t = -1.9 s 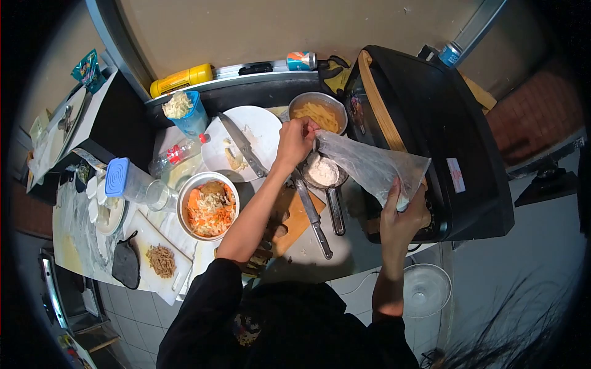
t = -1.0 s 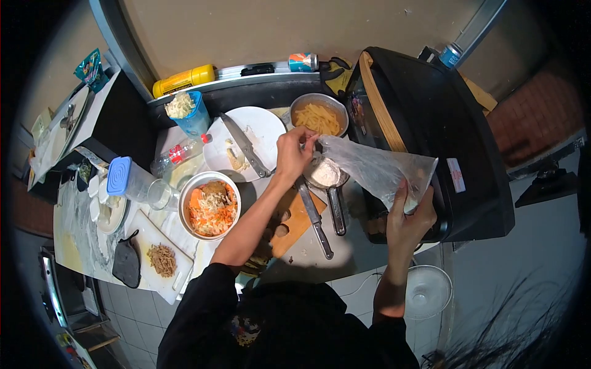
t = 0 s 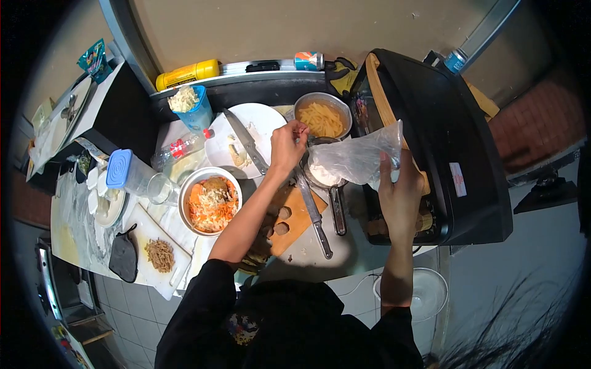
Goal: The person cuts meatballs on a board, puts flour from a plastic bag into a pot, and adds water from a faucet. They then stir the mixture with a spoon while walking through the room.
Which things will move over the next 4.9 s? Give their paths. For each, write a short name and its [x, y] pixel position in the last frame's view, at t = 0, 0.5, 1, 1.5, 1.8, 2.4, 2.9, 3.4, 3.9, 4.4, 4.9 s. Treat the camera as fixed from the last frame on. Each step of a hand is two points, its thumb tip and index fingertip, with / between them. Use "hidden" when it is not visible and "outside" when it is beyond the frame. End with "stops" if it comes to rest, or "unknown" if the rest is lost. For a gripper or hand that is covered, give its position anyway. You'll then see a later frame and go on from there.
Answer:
clear plastic flour bag: [360, 156] [367, 155] [372, 158] [364, 150] [367, 148] [358, 141] [357, 147] [371, 151] [374, 165] [369, 163] [353, 140]
left hand: [306, 130]/[303, 129] [307, 129]/[306, 127] [310, 130]/[310, 127] [304, 126]/[304, 124] [309, 130]/[309, 127] [303, 128]/[301, 125] [309, 130]/[310, 125] [304, 132]/[297, 128] [327, 172]/[327, 179] [344, 177]/[357, 191] [336, 144]/[333, 133]
right hand: [383, 157]/[393, 149] [394, 152]/[400, 153] [402, 153]/[404, 160] [404, 141]/[405, 157] [403, 140]/[403, 154] [395, 124]/[396, 140] [391, 129]/[395, 142] [408, 145]/[406, 159] [409, 171]/[405, 170] [403, 151]/[402, 163] [368, 124]/[377, 121]

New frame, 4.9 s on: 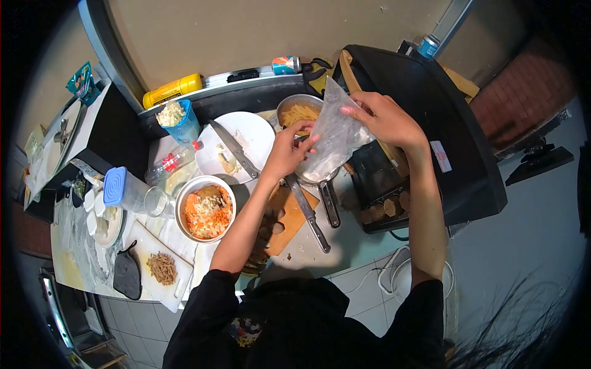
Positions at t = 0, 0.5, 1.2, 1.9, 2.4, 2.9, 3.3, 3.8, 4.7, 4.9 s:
clear plastic flour bag: [333, 132] [330, 131] [325, 124] [324, 128] [308, 195] [303, 206] [303, 209] [260, 291] outside outside
left hand: [318, 138]/[315, 129] [307, 131]/[306, 132] [301, 126]/[299, 128] [293, 130]/[289, 128] [294, 161]/[309, 168] [298, 186]/[304, 175] [294, 202]/[295, 188] [241, 303]/[233, 289] outside outside
right hand: [344, 114]/[353, 110] [365, 128]/[369, 108] [365, 112]/[373, 107] [370, 126]/[373, 128] [349, 234]/[345, 226] [336, 227]/[335, 216] [321, 204]/[315, 189] [266, 272]/[251, 266] outside [234, 365]/[226, 357]

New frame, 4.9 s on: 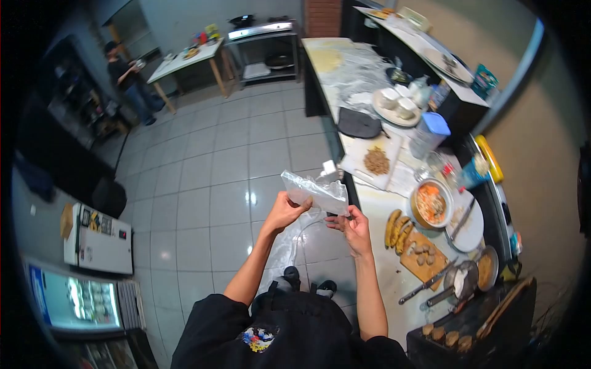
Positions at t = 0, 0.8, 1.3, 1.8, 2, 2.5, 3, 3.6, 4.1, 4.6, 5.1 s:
clear plastic flour bag: [316, 193] [386, 221] [392, 245] [397, 270] [414, 263] [444, 282] [445, 292] [444, 297] [440, 299] [446, 296] [449, 294]
left hand: [314, 201]/[312, 200] [383, 215]/[381, 205] [385, 242]/[389, 237] [390, 264]/[403, 262] [409, 259]/[419, 254] [447, 268]/[447, 273] [441, 287]/[448, 288] [440, 291]/[445, 294] [441, 290]/[445, 292] [446, 289]/[451, 290] [449, 287]/[459, 288]
right hand: [338, 217]/[338, 210] [393, 242]/[399, 238] [392, 255]/[400, 252] [395, 284]/[404, 276] [409, 275]/[418, 267] [428, 293]/[442, 287] [432, 296]/[438, 292] [433, 301]/[448, 302] [436, 297]/[439, 301] [443, 296]/[445, 296] [443, 299]/[449, 296]

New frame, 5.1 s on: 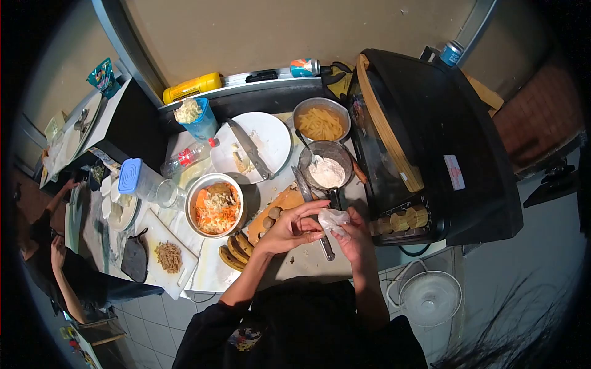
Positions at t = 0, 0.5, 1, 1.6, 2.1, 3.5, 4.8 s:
clear plastic flour bag: [333, 220] [264, 232] [179, 231] hidden hidden hidden hidden
small metal pot with black handle: [326, 167] [326, 167] [324, 168] [333, 179] [371, 264] outside hidden
metal spoon: [307, 149] [307, 149] [307, 149] [314, 154] [350, 242] outside hidden
left hand: [322, 229]/[329, 209] [258, 232]/[256, 213] [181, 232]/[164, 226] [297, 244]/[305, 231] [340, 303]/[347, 300] outside unknown
right hand: [338, 224]/[338, 211] [329, 223]/[334, 210] [319, 210]/[323, 211] [322, 232]/[326, 230] [324, 328]/[339, 313] outside unknown

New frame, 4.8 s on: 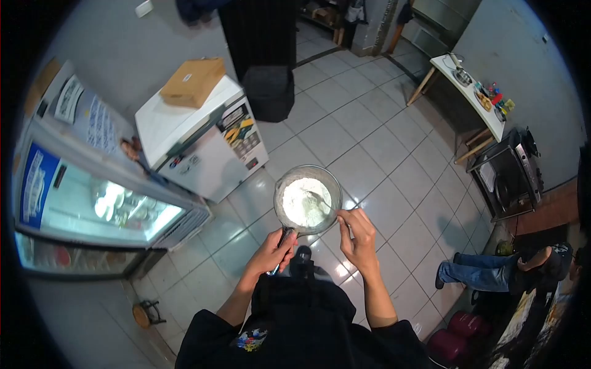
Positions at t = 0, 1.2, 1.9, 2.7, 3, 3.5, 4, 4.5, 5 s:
small metal pot with black handle: [307, 199] [408, 48] [421, 30] [431, 21] [435, 20] [436, 16] [419, 7] outside outside
metal spoon: [326, 205] [415, 54] [425, 35] [435, 23] [439, 23] [439, 21] [423, 7] outside outside
left hand: [295, 232]/[294, 244] [400, 51]/[395, 56] [414, 30]/[411, 32] [427, 20]/[425, 21] [432, 20]/[431, 21] [435, 17]/[433, 17] [423, 9]/[421, 10] [404, 1]/[403, 2] outside
right hand: [339, 220]/[338, 214] [422, 56]/[421, 53] [428, 34]/[430, 34] [437, 24]/[438, 24] [441, 23]/[442, 23] [443, 20]/[442, 21] [425, 8]/[426, 9] outside outside

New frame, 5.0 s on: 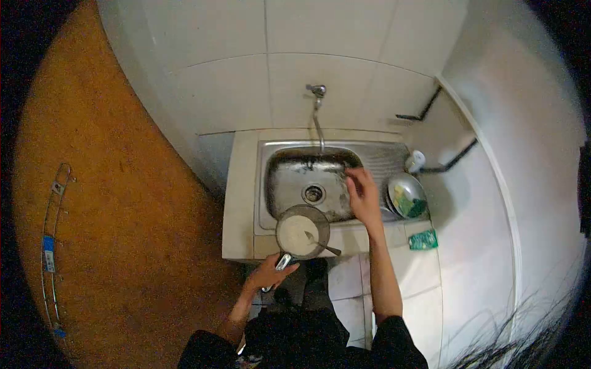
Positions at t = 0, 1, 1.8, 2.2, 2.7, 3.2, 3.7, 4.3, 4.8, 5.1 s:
small metal pot with black handle: [302, 232] [314, 190] [319, 183] [318, 183] [318, 184] [316, 186] [323, 179] [321, 180] [324, 184] [326, 183]
metal spoon: [322, 244] [330, 196] [336, 189] [335, 190] [336, 191] [336, 194] [335, 186] [335, 166] [337, 184] [334, 175]
metal faucet lever: [319, 95] [327, 100] [332, 103] stops
left hand: [300, 271]/[290, 270] [316, 215]/[308, 218] [320, 209]/[312, 210] [318, 209]/[311, 212] [318, 210]/[310, 211] [315, 212]/[308, 213] [321, 205]/[315, 207] [321, 204]/[315, 206] [322, 211]/[316, 210] [325, 211]/[320, 211]
right hand: [350, 185]/[351, 175] [331, 108]/[327, 104] [339, 101]/[336, 99] [339, 101]/[335, 98] [339, 99]/[335, 97] [338, 166]/[344, 166] [337, 192]/[342, 194] [343, 175]/[342, 171] [343, 182]/[340, 186] [339, 180]/[336, 177]

